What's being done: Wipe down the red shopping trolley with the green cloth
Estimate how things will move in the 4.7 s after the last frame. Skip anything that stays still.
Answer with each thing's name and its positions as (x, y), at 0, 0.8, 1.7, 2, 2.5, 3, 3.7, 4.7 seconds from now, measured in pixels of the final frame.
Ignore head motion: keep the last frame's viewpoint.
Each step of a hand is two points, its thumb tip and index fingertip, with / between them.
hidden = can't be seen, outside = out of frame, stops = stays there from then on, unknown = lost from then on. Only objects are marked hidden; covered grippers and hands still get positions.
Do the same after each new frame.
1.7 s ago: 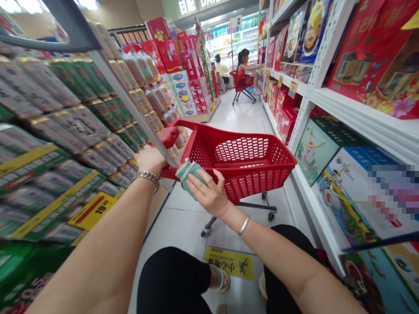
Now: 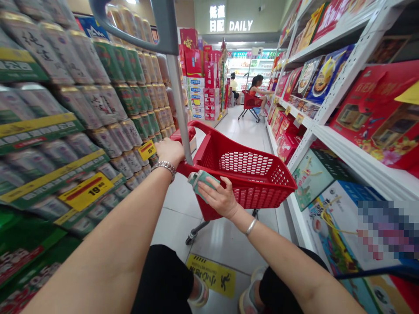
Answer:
green cloth: (203, 183) (259, 192) (257, 179) (203, 172) (210, 178) (239, 182) (280, 186) (215, 175)
left hand: (183, 145)/(175, 147) (185, 144)/(173, 145) (180, 145)/(171, 148) (176, 148)/(169, 150) (173, 150)/(165, 150) (185, 148)/(167, 149) (184, 146)/(168, 143) (186, 149)/(171, 150)
right hand: (203, 192)/(197, 190) (264, 200)/(256, 197) (267, 191)/(256, 176) (215, 182)/(201, 168) (222, 187)/(210, 175) (250, 192)/(239, 180) (289, 197)/(282, 184) (226, 184)/(215, 171)

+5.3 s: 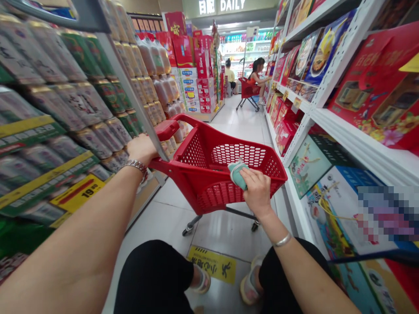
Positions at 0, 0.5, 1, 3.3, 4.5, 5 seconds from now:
red shopping trolley: (221, 172) (215, 172) (213, 172) (217, 172) hidden hidden
green cloth: (238, 174) (267, 176) (283, 173) (298, 172) (267, 191) (247, 183)
right hand: (248, 183)/(238, 172) (277, 187)/(268, 174) (285, 180)/(283, 169) (305, 181)/(300, 168) (271, 197)/(262, 197) (260, 193)/(246, 182)

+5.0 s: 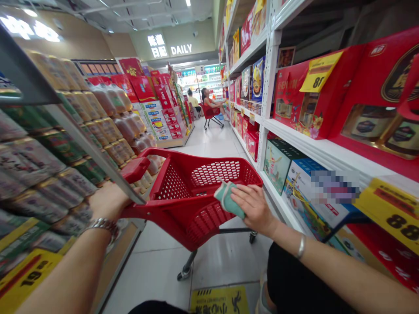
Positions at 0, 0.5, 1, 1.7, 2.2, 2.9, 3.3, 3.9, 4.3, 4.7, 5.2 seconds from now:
red shopping trolley: hidden hidden (197, 200) (199, 200) (207, 196) (206, 197) (198, 199) (197, 199) (197, 199) (209, 196) (209, 194)
green cloth: (228, 198) (161, 202) (213, 198) (271, 179) (164, 202) (198, 200) (222, 192) (260, 184) (233, 185) (195, 201) (229, 192)
right hand: (242, 204)/(228, 198) (163, 206)/(159, 203) (222, 202)/(211, 197) (278, 186)/(270, 175) (178, 207)/(163, 198) (208, 203)/(196, 198) (234, 197)/(222, 190) (271, 190)/(259, 181) (244, 193)/(233, 181) (208, 206)/(193, 200) (240, 199)/(227, 190)

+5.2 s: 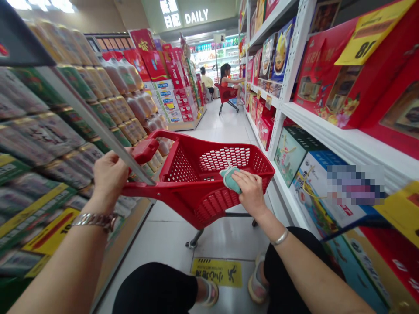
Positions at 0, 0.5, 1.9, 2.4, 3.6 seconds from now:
green cloth: (231, 179) (248, 170) (200, 222) (187, 183) (253, 159)
left hand: (131, 146)/(134, 151) (133, 145)/(155, 165) (137, 149)/(156, 166) (136, 147)/(155, 162) (160, 169)/(147, 155)
right hand: (242, 186)/(230, 177) (259, 179)/(249, 168) (201, 223)/(199, 225) (193, 191)/(185, 185) (260, 168)/(253, 156)

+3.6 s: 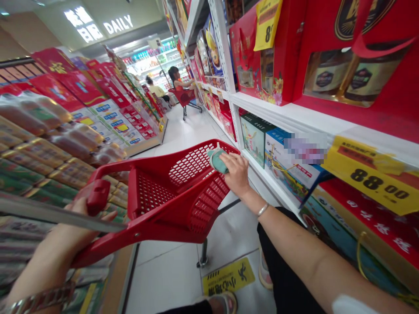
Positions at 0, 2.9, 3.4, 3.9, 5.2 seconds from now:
red shopping trolley: (180, 194) (175, 204) (179, 199) (184, 194) (177, 199)
green cloth: (218, 160) (196, 176) (150, 217) (170, 203) (224, 166)
left hand: (117, 214)/(94, 203) (93, 230)/(69, 210) unknown
right hand: (227, 167)/(217, 158) (205, 186)/(195, 174) (164, 224)/(150, 222) (180, 207)/(168, 204) (234, 170)/(222, 163)

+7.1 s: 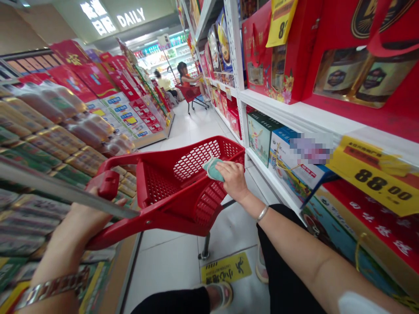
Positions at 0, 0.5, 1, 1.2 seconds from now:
green cloth: (215, 169) (240, 155) (177, 199) (160, 208)
right hand: (225, 175)/(213, 168) (245, 161)/(240, 151) (195, 200)/(176, 197) (179, 207)/(158, 205)

